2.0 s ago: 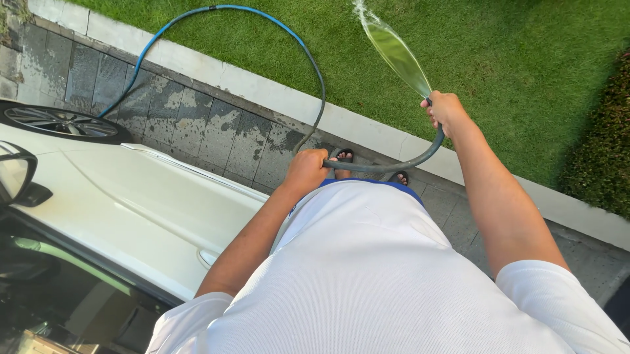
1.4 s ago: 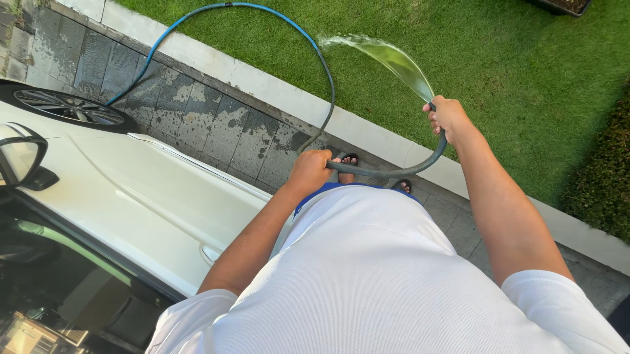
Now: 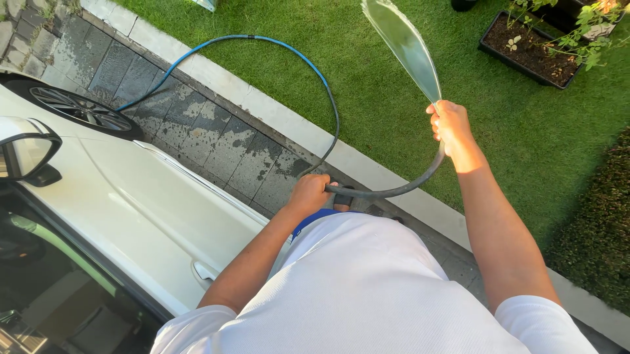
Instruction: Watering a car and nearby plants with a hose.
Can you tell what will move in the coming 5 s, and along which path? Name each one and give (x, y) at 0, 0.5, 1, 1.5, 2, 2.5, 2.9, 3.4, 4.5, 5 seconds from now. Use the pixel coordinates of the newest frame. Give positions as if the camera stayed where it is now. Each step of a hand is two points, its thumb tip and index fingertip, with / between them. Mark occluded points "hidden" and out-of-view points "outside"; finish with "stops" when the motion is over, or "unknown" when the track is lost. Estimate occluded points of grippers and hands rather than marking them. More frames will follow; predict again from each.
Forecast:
blue and grey garden hose: (374, 194) (370, 195) (372, 198) (368, 199) (360, 202) (363, 206) (361, 201) (359, 194) (367, 196) (369, 197)
left hand: (337, 184)/(323, 191) (334, 187)/(321, 191) (339, 184)/(324, 190) (338, 183)/(322, 188) (331, 185)/(315, 187) (330, 187)/(319, 189) (326, 184)/(316, 187) (324, 183)/(313, 187) (335, 183)/(323, 187) (341, 185)/(329, 185)
right hand: (439, 104)/(431, 112) (445, 114)/(436, 120) (453, 132)/(444, 136) (443, 151)/(435, 154) (452, 174)/(443, 174) (440, 174)/(431, 178) (418, 139)/(412, 148) (396, 110)/(394, 122) (419, 137)/(417, 148) (430, 158)/(428, 170)

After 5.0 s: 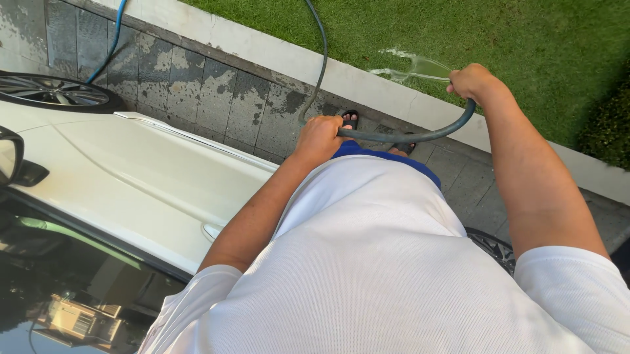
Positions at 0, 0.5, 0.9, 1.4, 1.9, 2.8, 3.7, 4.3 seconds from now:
blue and grey garden hose: (386, 138) (387, 150) (386, 158) (387, 163) (387, 167) (389, 172) (400, 169) (416, 157)
left hand: (352, 131)/(339, 133) (355, 135)/(340, 139) (357, 140)/(339, 143) (361, 144)/(343, 147) (362, 148)/(345, 149) (367, 152)/(351, 151) (378, 146)/(359, 146) (383, 141)/(367, 142)
right hand: (453, 77)/(451, 92) (476, 101)/(465, 110) (483, 130)/(473, 131) (486, 144)/(475, 145) (489, 153)/(477, 154) (490, 162)/(477, 163) (508, 165)/(496, 163) (562, 134)/(549, 132)

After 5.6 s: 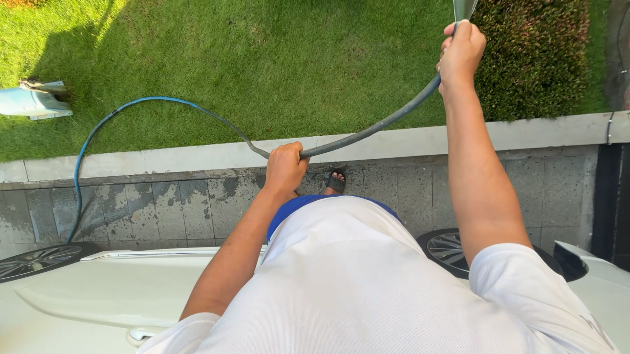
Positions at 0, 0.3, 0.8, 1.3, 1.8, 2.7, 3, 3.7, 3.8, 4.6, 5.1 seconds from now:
blue and grey garden hose: (348, 140) (348, 130) (348, 129) (348, 126) (347, 130) (345, 164) (348, 158) (352, 143) (352, 142) (354, 139) (352, 112)
left hand: (307, 157)/(298, 159) (309, 149)/(300, 152) (309, 147)/(299, 151) (310, 147)/(299, 151) (309, 149)/(300, 152) (302, 170)/(293, 174) (306, 168)/(296, 172) (309, 157)/(300, 159) (310, 157)/(301, 159) (310, 154)/(302, 157) (311, 135)/(300, 140)
right hand: (462, 26)/(448, 34) (463, 2)/(448, 10) (463, 2)/(450, 9) outside/(451, 3) (461, 6)/(448, 13) (443, 88)/(431, 93) (451, 74)/(440, 78) (477, 40)/(463, 44) (477, 40)/(463, 44) (476, 30)/(462, 36) outside

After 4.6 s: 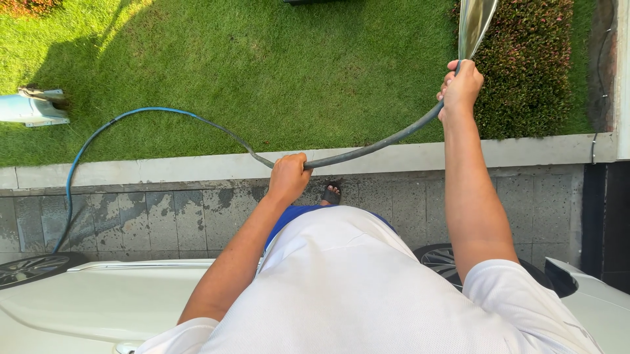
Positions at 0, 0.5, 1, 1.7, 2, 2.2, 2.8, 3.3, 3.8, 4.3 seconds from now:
blue and grey garden hose: (352, 154) (352, 128) (349, 154) (341, 177) (330, 177) (336, 171) (407, 147) (443, 129) (460, 110) (466, 107)
left hand: (310, 167)/(301, 170) (311, 148)/(301, 152) (307, 169)/(298, 172) (299, 185)/(289, 186) (293, 182)/(284, 181) (301, 175)/(293, 174) (375, 153)/(357, 153) (404, 139)/(390, 140) (416, 126)/(405, 125) (422, 124)/(409, 125)
right hand: (465, 61)/(452, 65) (479, 2)/(460, 10) (458, 57)/(444, 63) (445, 108)/(434, 111) (439, 110)/(428, 112) (445, 110)/(435, 112) (517, 96)/(502, 97) (558, 65)/(542, 67) (610, 19)/(590, 24) (628, 2)/(604, 8)

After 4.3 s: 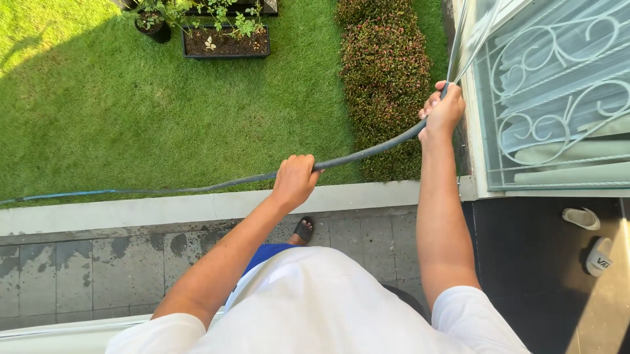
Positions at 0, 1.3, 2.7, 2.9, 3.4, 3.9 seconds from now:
blue and grey garden hose: (354, 156) (347, 170) (348, 174) (348, 174) (347, 177) (342, 185)
left hand: (320, 171)/(309, 171) (321, 176)/(308, 176) (319, 179)/(306, 178) (318, 179)/(305, 178) (317, 181)/(304, 180) (316, 186)/(303, 184)
right hand: (452, 84)/(440, 87) (421, 138)/(413, 136) (423, 147)/(415, 145) (422, 147)/(415, 146) (419, 157)/(412, 154) (414, 169)/(406, 167)

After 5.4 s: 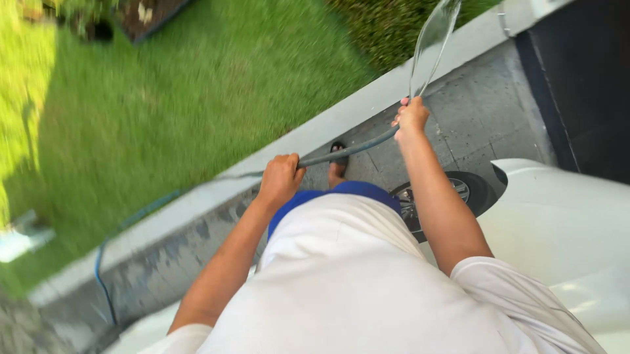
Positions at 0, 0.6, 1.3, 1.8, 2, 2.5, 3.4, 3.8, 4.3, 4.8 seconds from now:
right hand: (413, 99)/(403, 102) (407, 96)/(397, 100) (401, 103)/(391, 107) (399, 110)/(389, 114) (407, 107)/(394, 112) (412, 105)/(400, 108) (401, 83)/(391, 90) (406, 81)/(394, 86) (398, 82)/(387, 89) (394, 71)/(384, 78)

